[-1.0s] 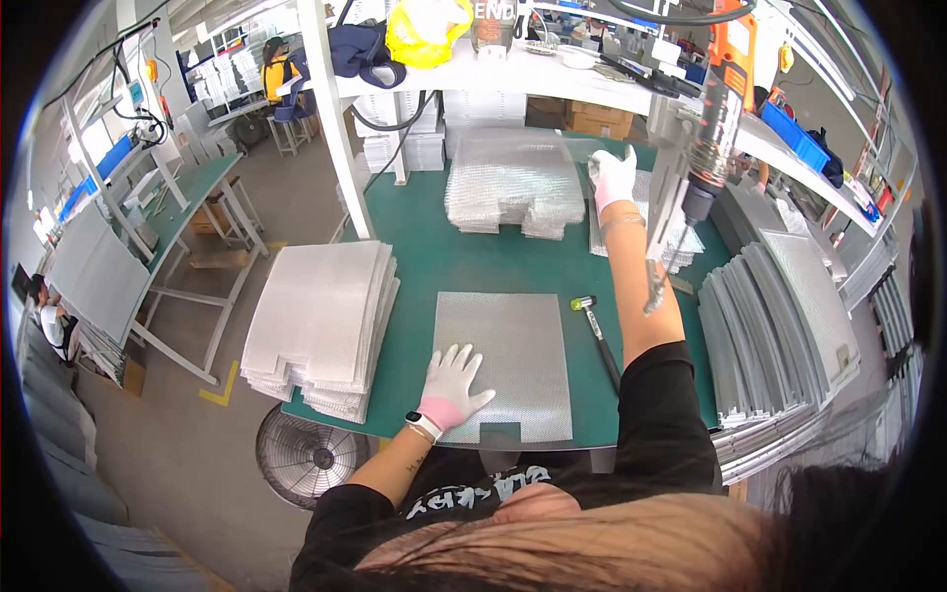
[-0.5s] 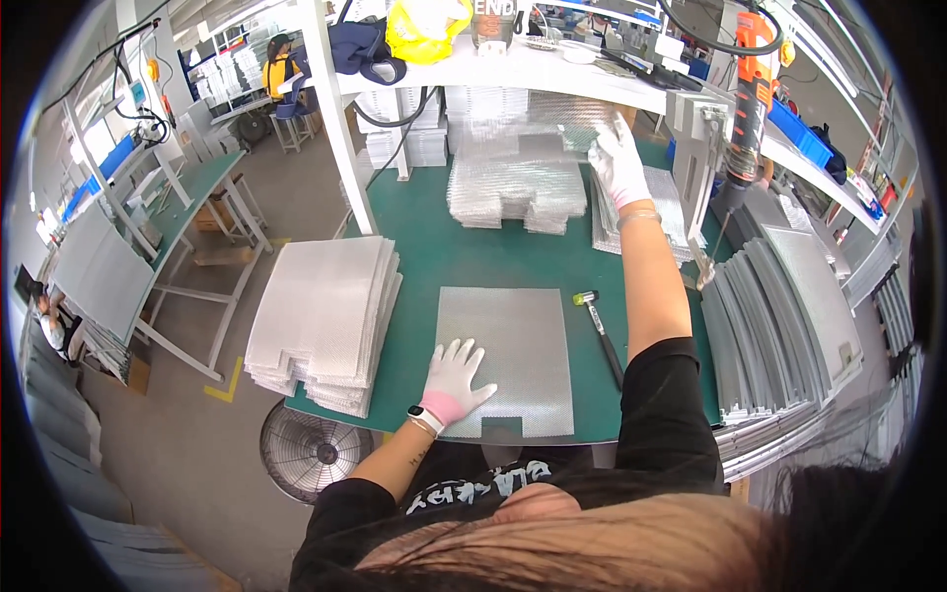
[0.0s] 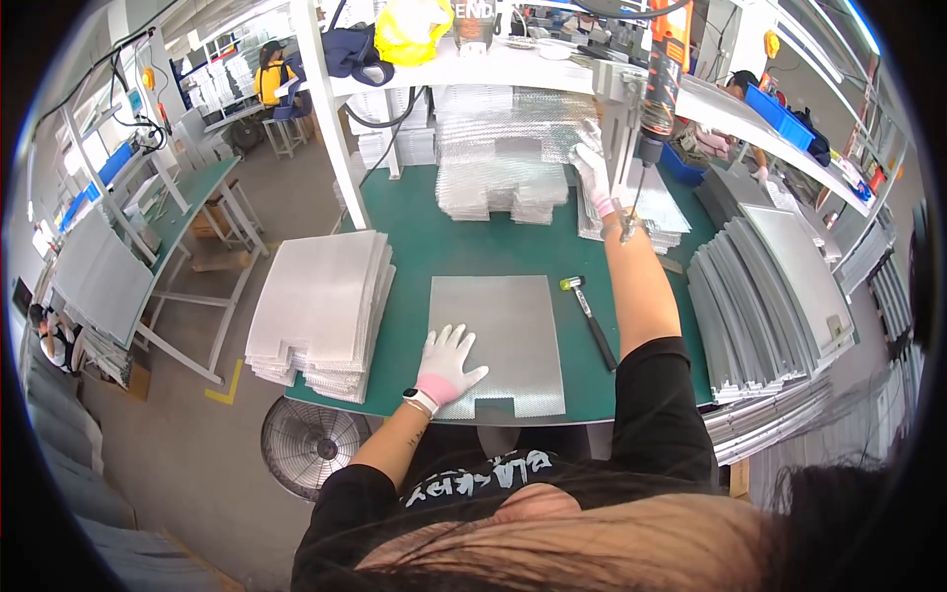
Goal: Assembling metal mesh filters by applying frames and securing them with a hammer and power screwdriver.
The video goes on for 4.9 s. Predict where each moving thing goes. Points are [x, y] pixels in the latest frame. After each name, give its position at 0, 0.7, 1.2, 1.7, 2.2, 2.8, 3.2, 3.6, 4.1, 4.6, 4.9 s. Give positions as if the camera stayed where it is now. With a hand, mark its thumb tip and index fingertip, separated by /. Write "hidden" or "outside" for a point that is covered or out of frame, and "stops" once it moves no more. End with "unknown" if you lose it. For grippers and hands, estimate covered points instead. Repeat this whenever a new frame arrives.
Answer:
shiny notched metal mesh sheet: [515, 126] [495, 323] [490, 349] [490, 348] [498, 337] [498, 337] [498, 337] [498, 337] hidden hidden hidden
shiny notched metal mesh sheet: hidden [618, 194] [618, 194] [618, 194] [618, 194] [617, 192] [570, 201] [498, 306] [501, 333] [504, 331] [505, 340]
left hand: [482, 369]/[468, 334] [434, 392]/[415, 364] [445, 403]/[423, 378] [443, 405]/[419, 381] [444, 406]/[440, 371] [459, 387]/[443, 343] [493, 389]/[497, 356] [437, 374]/[424, 346] [469, 385]/[444, 351] [464, 384]/[442, 352] [457, 385]/[435, 349]
right hand: [581, 147]/[584, 125] [554, 402]/[564, 359] [549, 399]/[554, 362] [546, 403]/[552, 368] [588, 263]/[606, 256] [643, 206]/[661, 204] [591, 308]/[641, 267] [567, 373]/[591, 324] [552, 379]/[570, 345] [550, 378]/[563, 348] [571, 341]/[575, 332]

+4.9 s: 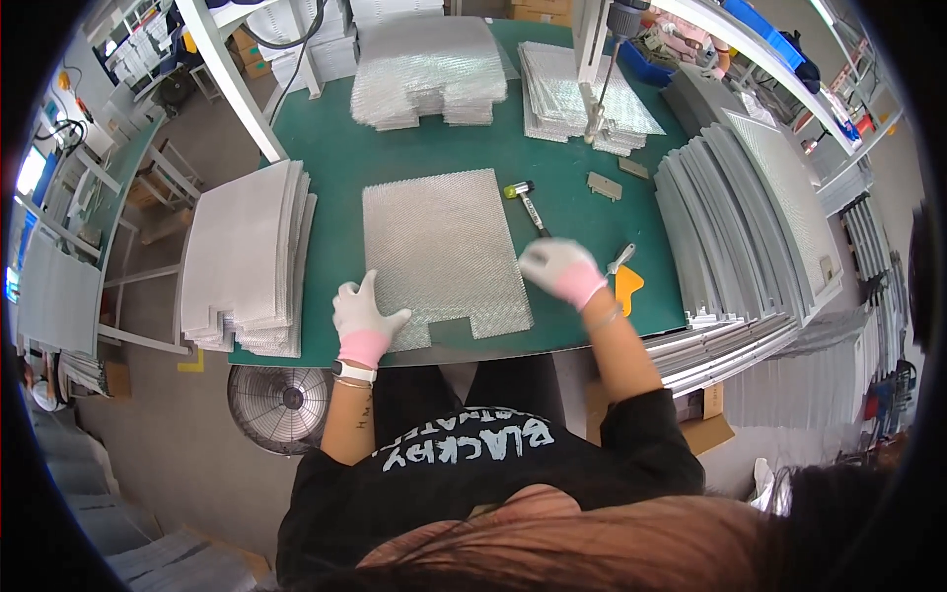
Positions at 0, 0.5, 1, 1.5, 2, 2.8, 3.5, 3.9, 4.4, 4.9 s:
shiny notched metal mesh sheet: [441, 256] [441, 256] [446, 276] [446, 276] [446, 277] [450, 283] [463, 295] [463, 306] stops
small grey metal plate: [604, 186] [614, 200] [453, 400] [435, 383] [464, 384] [458, 381] [501, 386] [513, 390] [509, 386] [505, 382]
left hand: [405, 311]/[378, 272] [429, 365]/[418, 338] [411, 365]/[415, 362] [410, 365]/[428, 366] [433, 365]/[444, 367] [453, 373]/[465, 381] [496, 352]/[505, 304] [502, 360]/[506, 316] unknown
right hand: [532, 254]/[536, 244] [608, 211]/[619, 198] [464, 390]/[463, 369] [450, 390]/[459, 378] [489, 372]/[477, 369] [501, 359]/[492, 369] [515, 371]/[497, 374] [517, 376]/[505, 381] [517, 370]/[504, 377] [515, 364]/[505, 367]

